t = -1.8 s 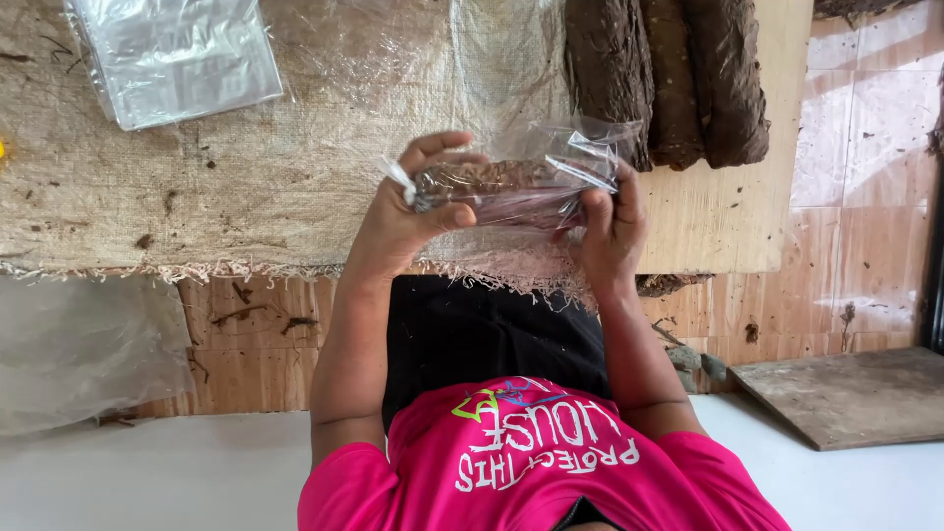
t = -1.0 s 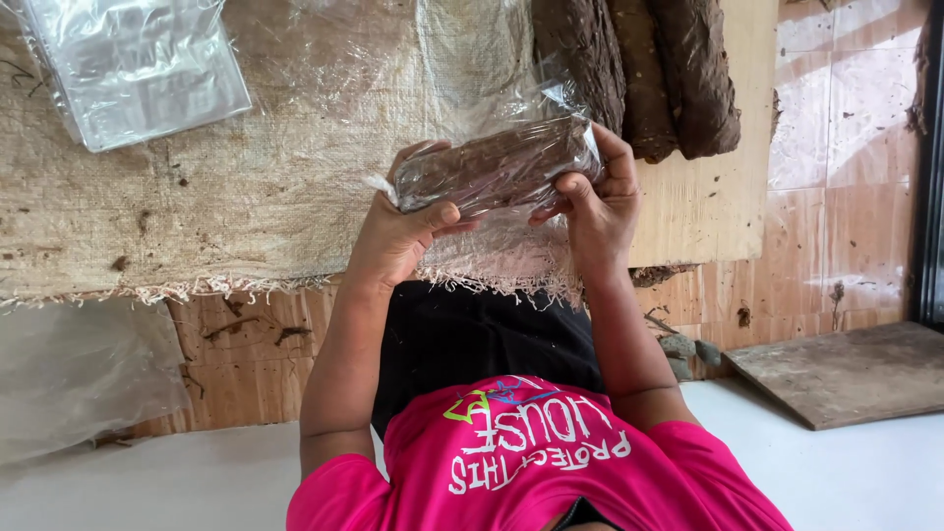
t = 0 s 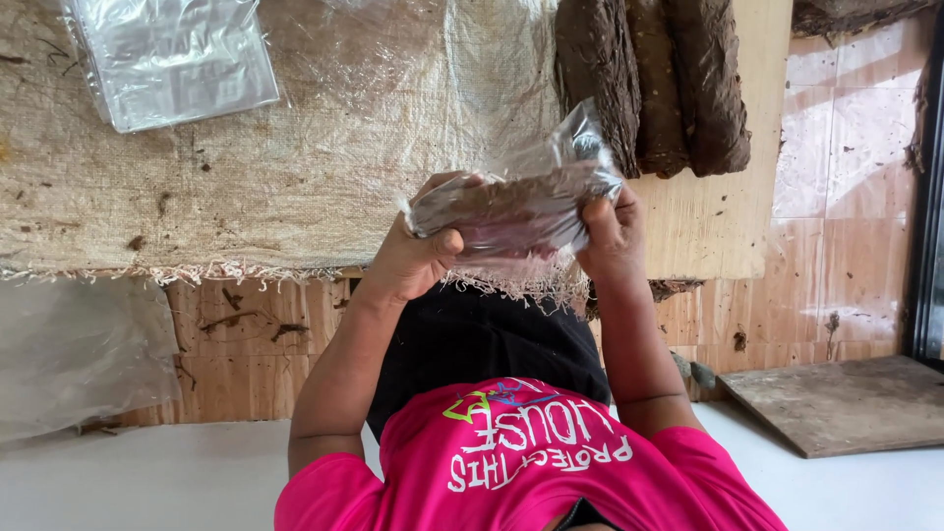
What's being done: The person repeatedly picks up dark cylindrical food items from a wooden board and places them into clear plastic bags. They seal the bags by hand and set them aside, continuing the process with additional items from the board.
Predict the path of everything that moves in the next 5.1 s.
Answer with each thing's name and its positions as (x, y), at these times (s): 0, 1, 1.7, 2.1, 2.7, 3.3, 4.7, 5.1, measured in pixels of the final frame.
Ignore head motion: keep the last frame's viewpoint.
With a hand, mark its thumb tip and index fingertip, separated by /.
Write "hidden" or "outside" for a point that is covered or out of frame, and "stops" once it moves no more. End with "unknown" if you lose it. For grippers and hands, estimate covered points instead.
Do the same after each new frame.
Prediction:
dark brown leaf roll: (597, 81) (597, 81) (597, 81) (597, 81) (597, 81) (597, 59) (550, 171) (558, 115)
clear plastic bag: hidden (331, 14) (331, 14) (331, 14) outside (424, 72) stops
left hand: (463, 243)/(473, 175) (332, 15)/outside (483, 67)/(491, 56) (429, 11)/outside (414, 51)/(402, 40) (496, 184)/(456, 176) (447, 140)/(482, 119) (485, 146)/(476, 125)
right hand: (595, 207)/(571, 188) (694, 156)/(647, 149) (675, 161)/(637, 160) (677, 164)/(636, 167) (683, 169)/(643, 176) (569, 130)/(620, 65) (626, 174)/(643, 133) (652, 181)/(655, 102)

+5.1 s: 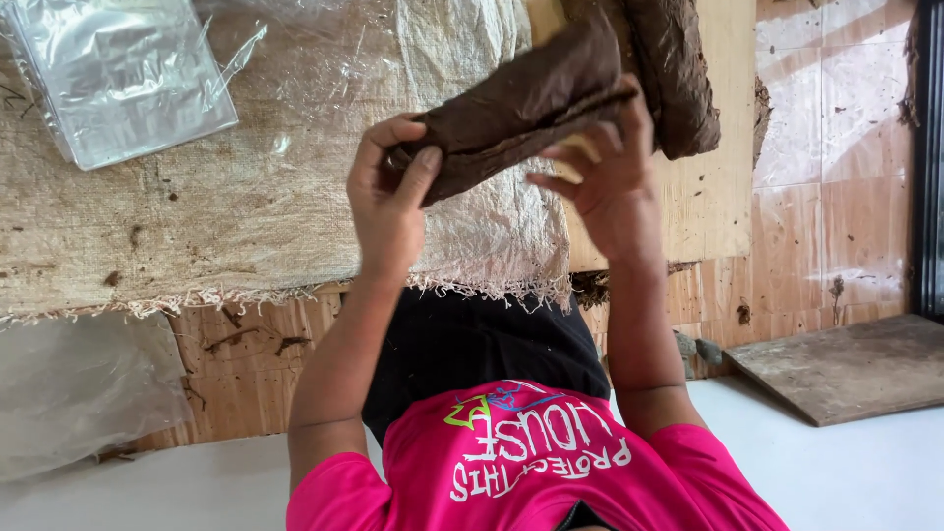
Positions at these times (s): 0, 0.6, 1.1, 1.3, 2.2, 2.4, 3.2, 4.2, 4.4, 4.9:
dark brown leaf roll: (513, 115) (495, 171) (502, 161) (509, 152) (517, 166) (520, 192) (520, 154) (509, 147) (506, 149) (576, 132)
left hand: (441, 154)/(430, 134) (497, 201)/(483, 199) (450, 194)/(480, 170) (454, 204)/(473, 155) (479, 215)/(485, 195) (480, 224)/(489, 219) (482, 197)/(470, 181) (477, 157)/(478, 133) (466, 170)/(470, 144) (427, 120)/(400, 67)
right hand: (615, 174)/(613, 92) (532, 207)/(516, 143) (533, 178)/(541, 162) (512, 196)/(515, 166) (531, 216)/(529, 192) (534, 242)/(528, 227) (568, 174)/(569, 176) (533, 155)/(568, 86) (518, 161)/(539, 136) (596, 169)/(614, 137)

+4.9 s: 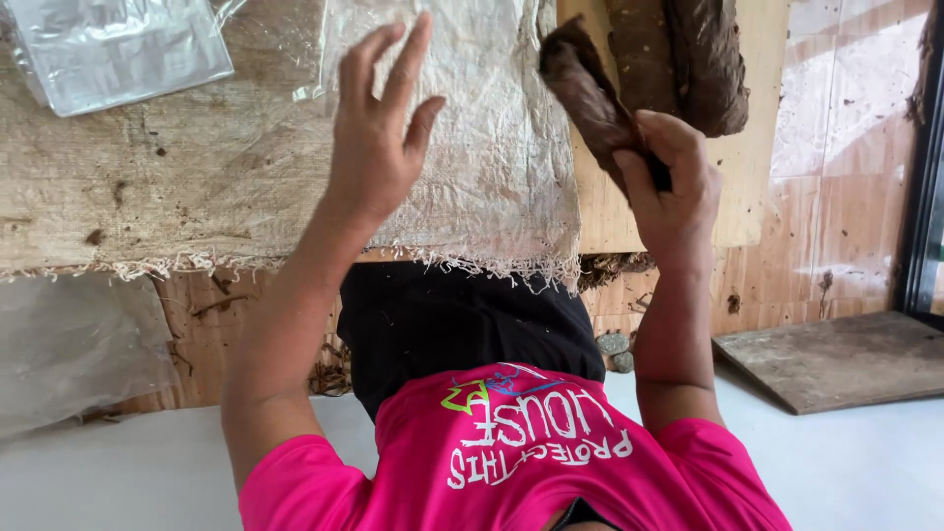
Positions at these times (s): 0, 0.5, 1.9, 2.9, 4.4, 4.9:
dark brown leaf roll: (602, 111) (600, 142) (567, 193) (551, 197) (552, 138) (548, 224)
clear plastic bag: (376, 52) (407, 73) (429, 92) (441, 105) (453, 136) (471, 114)
left hand: (443, 88)/(422, 26) (502, 142)/(475, 132) (451, 142)/(461, 109) (462, 150)/(462, 137) (410, 171)/(409, 191) (446, 188)/(478, 121)
right hand: (620, 152)/(644, 119) (608, 177)/(598, 179) (582, 223)/(573, 227) (569, 225)/(560, 232) (541, 170)/(546, 174) (568, 264)/(558, 267)

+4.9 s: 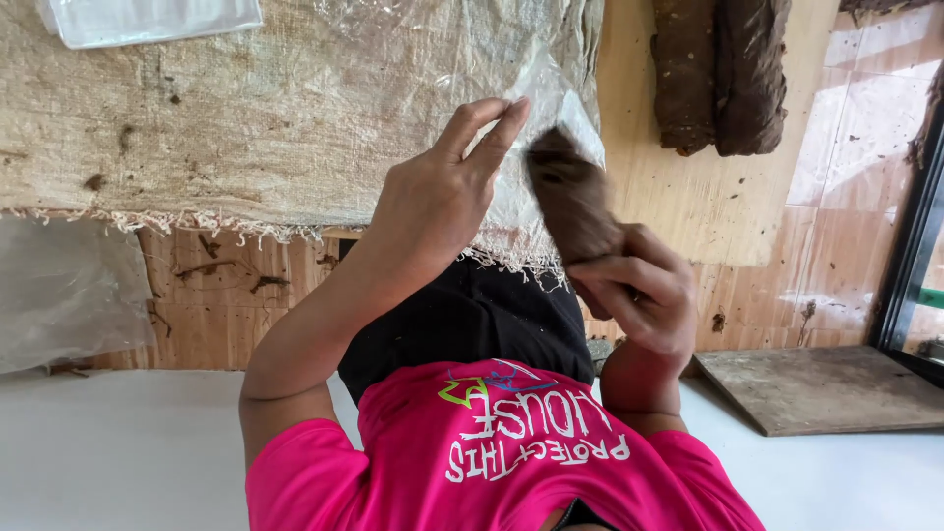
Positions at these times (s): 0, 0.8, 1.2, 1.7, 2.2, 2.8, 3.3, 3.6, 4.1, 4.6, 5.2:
dark brown leaf roll: (575, 218) (552, 173) (559, 161) (555, 162) (536, 177) (546, 169) (533, 148) (510, 145) (348, 34) (405, 53) (486, 103)
clear plastic bag: (509, 96) (477, 98) (561, 146) (570, 194) (573, 224) (577, 208) (569, 188) (547, 188) (448, 66) (433, 60) (563, 118)
left hand: (474, 169)/(521, 103) (495, 215)/(590, 202) (530, 264)/(609, 263) (567, 355)/(615, 357) (515, 115)/(507, 50) (470, 48)/outside (582, 170)/(575, 157) (541, 133)/(545, 139) (359, 20)/outside (405, 27)/outside (406, 71)/(380, 37)
right hand: (591, 262)/(581, 264) (589, 205)/(577, 199) (567, 222)/(548, 189) (525, 198)/(531, 157) (532, 222)/(533, 190) (558, 206)/(559, 192) (541, 186)/(561, 165) (513, 223)/(538, 158) (622, 194)/(672, 138) (513, 169)/(546, 66) (748, 165)/(763, 182)

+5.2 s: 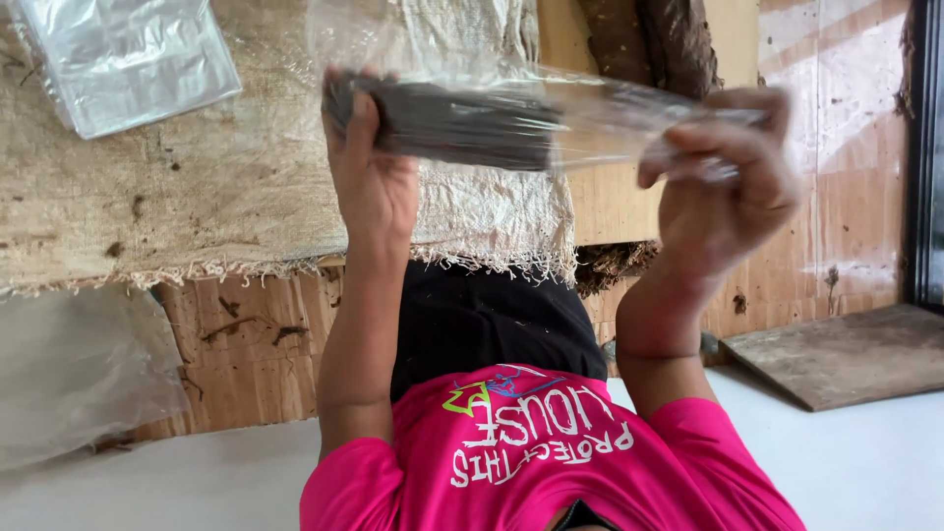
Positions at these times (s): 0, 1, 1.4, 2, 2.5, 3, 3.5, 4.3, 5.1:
dark brown leaf roll: (445, 122) (492, 294) (472, 298) (463, 323) (458, 327) (465, 352) (474, 323) (491, 259) (560, 274)
clear plastic bag: (509, 121) (518, 274) (492, 280) (474, 310) (463, 321) (511, 336) (540, 307) (494, 262) (562, 284)
left hand: (370, 107)/(343, 83) (567, 262)/(561, 292) (542, 252)/(537, 284) (534, 274)/(513, 302) (533, 276)/(507, 308) (538, 350)/(503, 365) (527, 335)/(518, 334) (427, 314)/(463, 313) (511, 328)/(506, 320)
right hand: (680, 131)/(691, 142) (586, 155)/(587, 156) (561, 175)/(565, 149) (528, 151)/(532, 153) (508, 232)/(494, 208) (596, 340)/(569, 332) (626, 303)/(595, 285) (649, 303)/(580, 290) (677, 308)/(618, 295)

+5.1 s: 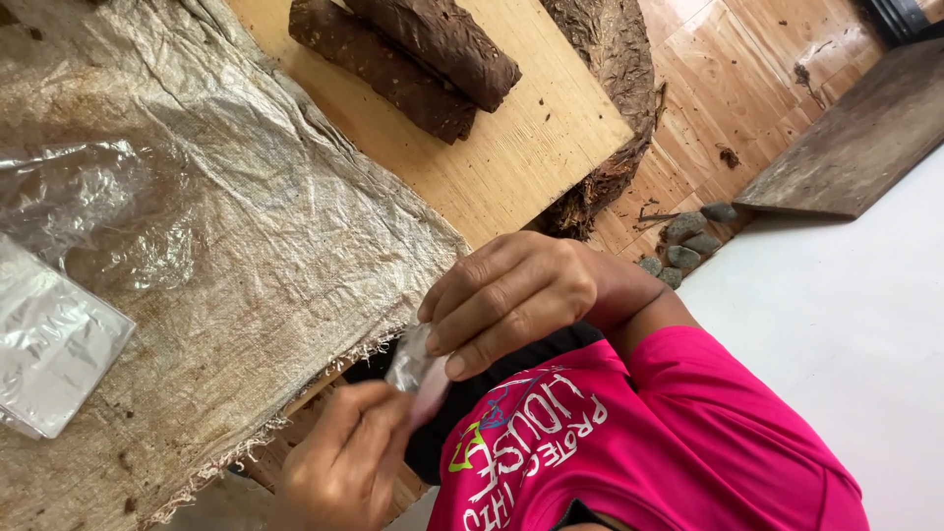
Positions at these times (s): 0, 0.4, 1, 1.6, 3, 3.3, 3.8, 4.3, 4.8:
dark brown leaf roll: (409, 361) (415, 270) (378, 202) (368, 326) (400, 302) (403, 291) (401, 292) (401, 287) (372, 313)
clear plastic bag: (416, 369) (429, 272) (386, 192) (367, 329) (401, 311) (405, 302) (403, 301) (408, 295) (375, 316)
left hand: (418, 416)/(411, 411) (308, 277)/(305, 271) (351, 288)/(342, 295) (367, 248)/(362, 252) (357, 238)/(349, 233) (360, 235)/(349, 232) (358, 229)/(344, 233) (350, 232)/(345, 227) (343, 215)/(330, 214)
right hand: (488, 356)/(445, 367) (357, 276)/(348, 267) (378, 323)/(357, 316) (379, 251)/(357, 268) (350, 235)/(339, 214) (349, 228)/(337, 191) (352, 231)/(349, 223) (352, 238)/(356, 227) (339, 216)/(330, 190)

